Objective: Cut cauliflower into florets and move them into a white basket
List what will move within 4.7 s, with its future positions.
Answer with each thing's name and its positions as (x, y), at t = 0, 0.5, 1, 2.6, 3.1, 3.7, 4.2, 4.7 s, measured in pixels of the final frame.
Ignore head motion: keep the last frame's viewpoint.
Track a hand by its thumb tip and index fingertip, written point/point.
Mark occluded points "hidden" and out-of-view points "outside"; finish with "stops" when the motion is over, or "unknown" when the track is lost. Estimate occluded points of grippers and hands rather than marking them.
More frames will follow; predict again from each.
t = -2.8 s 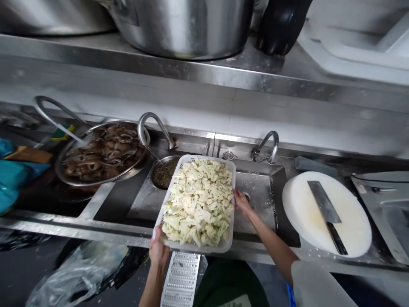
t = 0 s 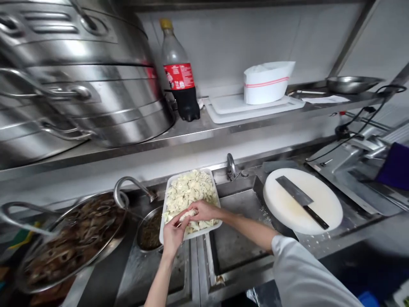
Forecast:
cauliflower floret: (187, 215) (184, 205) (165, 208) hidden hidden hidden hidden hidden
left hand: (191, 217)/(187, 211) (184, 202)/(182, 201) (169, 201)/(167, 203) outside unknown
right hand: (187, 221)/(186, 216) (185, 204)/(186, 201) (192, 193)/(195, 192) outside (320, 238)/(315, 233) (324, 208)/(314, 202) (320, 204)/(314, 204) unknown

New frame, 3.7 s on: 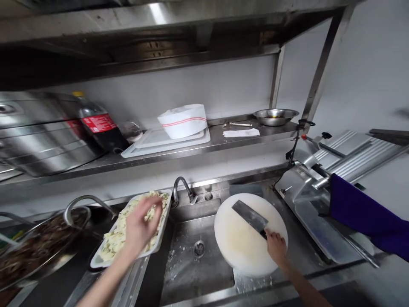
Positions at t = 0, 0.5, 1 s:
left hand: (161, 209)/(167, 204) (174, 111)/(168, 113) (155, 117)/(149, 118)

